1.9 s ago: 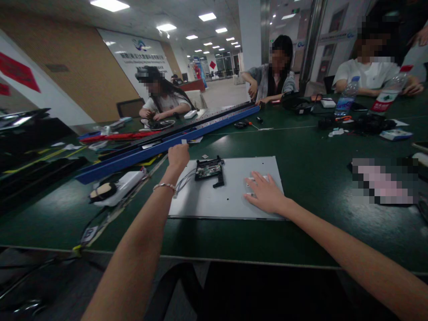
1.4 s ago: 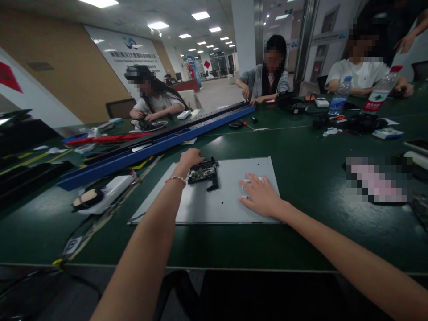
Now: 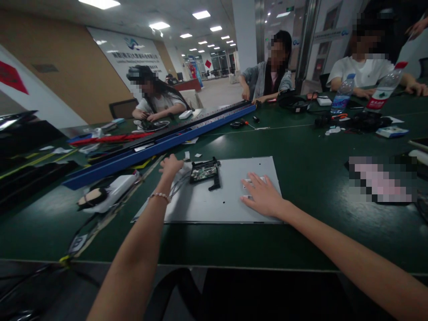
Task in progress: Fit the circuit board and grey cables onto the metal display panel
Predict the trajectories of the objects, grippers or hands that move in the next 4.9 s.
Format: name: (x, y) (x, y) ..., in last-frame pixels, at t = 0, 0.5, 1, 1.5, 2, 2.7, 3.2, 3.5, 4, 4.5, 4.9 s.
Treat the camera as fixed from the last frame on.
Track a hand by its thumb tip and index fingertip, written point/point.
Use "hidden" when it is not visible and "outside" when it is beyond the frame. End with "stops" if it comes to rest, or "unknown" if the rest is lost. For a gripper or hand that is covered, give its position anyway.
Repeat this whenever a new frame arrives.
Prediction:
grey metal display panel: (217, 189) (217, 189) (217, 189) (217, 189) (218, 191) (232, 194) (242, 195) (251, 197) (264, 199) (273, 202) (273, 196)
circuit board in black bracket: (205, 171) (205, 171) (205, 171) (205, 171) (205, 173) (216, 175) (224, 176) (230, 177) (241, 179) (249, 180) (250, 177)
grey cables: (179, 185) (179, 185) (179, 185) (179, 185) (174, 191) (182, 196) (190, 197) (197, 199) (208, 201) (215, 204) (219, 198)
left hand: (183, 161)/(175, 157) (189, 166)/(179, 167) (194, 168)/(178, 166) (186, 165)/(171, 164) (155, 167)/(159, 166) (169, 169)/(171, 169) (178, 168)/(178, 167) (186, 167)/(185, 166) (196, 169)/(191, 164) (205, 173)/(199, 163) (221, 196)/(214, 170)
right hand: (241, 198)/(242, 181) (241, 199)/(242, 181) (241, 199)/(243, 182) (245, 198)/(244, 183) (293, 147)/(283, 153) (298, 146)/(295, 149) (299, 161)/(303, 147) (307, 163)/(311, 147) (313, 164)/(318, 147) (320, 166)/(322, 152) (318, 166)/(322, 153)

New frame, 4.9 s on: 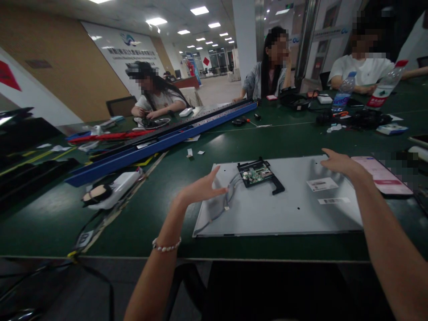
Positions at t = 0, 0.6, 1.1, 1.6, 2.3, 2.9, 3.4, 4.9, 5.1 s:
circuit board in black bracket: (255, 174) (255, 174) (255, 174) (255, 174) (255, 174) (256, 169) (265, 172) (269, 175) (271, 175)
left hand: (227, 191)/(219, 166) (236, 203)/(225, 175) (232, 192)/(221, 172) (229, 185)/(227, 181) (233, 188)/(229, 179) (250, 183)/(243, 153) (258, 189)/(251, 157) (261, 194)/(259, 160) (262, 195)/(260, 162)
right hand: (321, 162)/(323, 149) (314, 166)/(314, 152) (303, 182)/(305, 169) (304, 177)/(306, 169) (301, 179)/(304, 169) (302, 179)/(304, 169) (304, 175)/(304, 167) (283, 187)/(277, 161) (284, 187)/(278, 160)

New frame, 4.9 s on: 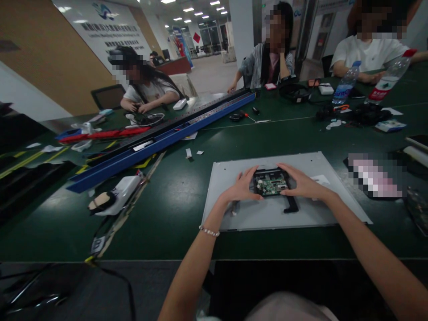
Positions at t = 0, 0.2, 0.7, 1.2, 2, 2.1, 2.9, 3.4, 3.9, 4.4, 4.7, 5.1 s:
circuit board in black bracket: (271, 183) (272, 183) (274, 188) (277, 192) stops
grey cables: (233, 205) (235, 207) (237, 212) (238, 210) (211, 228) stops
short white tape strip: (200, 152) (200, 152) (200, 152) (200, 152) hidden hidden hidden hidden (278, 167) (271, 169) stops
left hand: (263, 199)/(260, 164) (263, 199)/(261, 166) (265, 199)/(262, 166) (263, 200)/(260, 168) (214, 157)/(213, 154) (208, 157)/(207, 156) (249, 165)/(257, 160) (273, 181)/(285, 164) (270, 180)/(278, 161) (266, 179)/(267, 164) stops
right hand: (283, 191)/(278, 165) (284, 191)/(278, 164) (284, 192)/(278, 164) (286, 194)/(281, 162) (285, 183)/(280, 164) (285, 183)/(280, 164) (284, 181)/(280, 163) (283, 179)/(278, 173) (282, 175)/(276, 175) (277, 172)/(273, 174) stops

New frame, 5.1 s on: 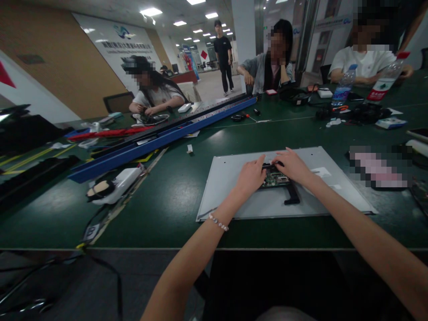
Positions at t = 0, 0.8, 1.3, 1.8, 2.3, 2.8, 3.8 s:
long white tape strip: (189, 148) (189, 148) (189, 148) (190, 149) (216, 151) (261, 155) (245, 176)
left hand: (263, 169)/(265, 156) (263, 170)/(264, 154) (214, 151)/(216, 148) (195, 160)/(195, 154) (195, 148)/(197, 145) (250, 158)/(268, 151) (239, 165)/(242, 167)
right hand: (277, 164)/(271, 165) (275, 164)/(271, 165) (278, 159)/(273, 159) (279, 157)/(274, 158) (279, 158)/(272, 158) (271, 163)/(264, 155) (256, 182)/(252, 183)

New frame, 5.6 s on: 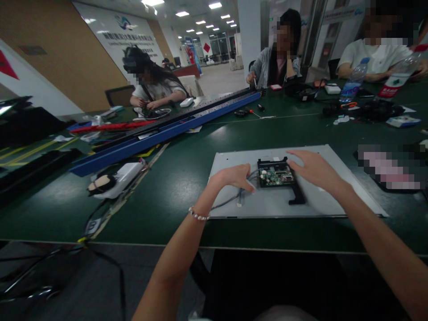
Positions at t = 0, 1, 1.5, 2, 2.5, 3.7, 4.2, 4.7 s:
grey metal display panel: (281, 181) (280, 181) (274, 180) (260, 180) (242, 183) (217, 176) (205, 171) (202, 169)
circuit board in black bracket: (276, 175) (275, 175) (270, 175) (252, 175) (234, 177) (212, 171) (201, 167) (197, 164)
grey cables: (239, 192) (240, 189) (235, 188) (216, 188) (199, 192) (175, 187) (164, 182) (161, 178)
short white tape strip: (276, 159) (276, 159) (271, 159) (256, 160) hidden (219, 158) (209, 154) (206, 151)
long white tape strip: hidden (245, 182) (240, 181) (222, 180) (208, 184) (184, 178) (175, 172) (172, 170)
left hand: (253, 193)/(250, 178) (222, 157)/(216, 156) (226, 162)/(220, 158) (215, 158)/(207, 158) (258, 164)/(250, 158) (259, 179)/(250, 169) (249, 168)/(239, 162) (241, 164)/(233, 158)

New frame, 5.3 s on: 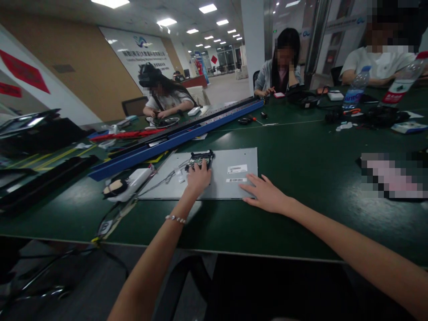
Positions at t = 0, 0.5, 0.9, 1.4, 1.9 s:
grey cables: (169, 177) (169, 174) (174, 169) stops
long white tape strip: (180, 174) (180, 174) (179, 158) (178, 135) hidden
left hand: (210, 170)/(204, 160) (206, 167)/(195, 158) (188, 181)/(186, 173) (175, 138)/(176, 137) (200, 149)/(200, 144)

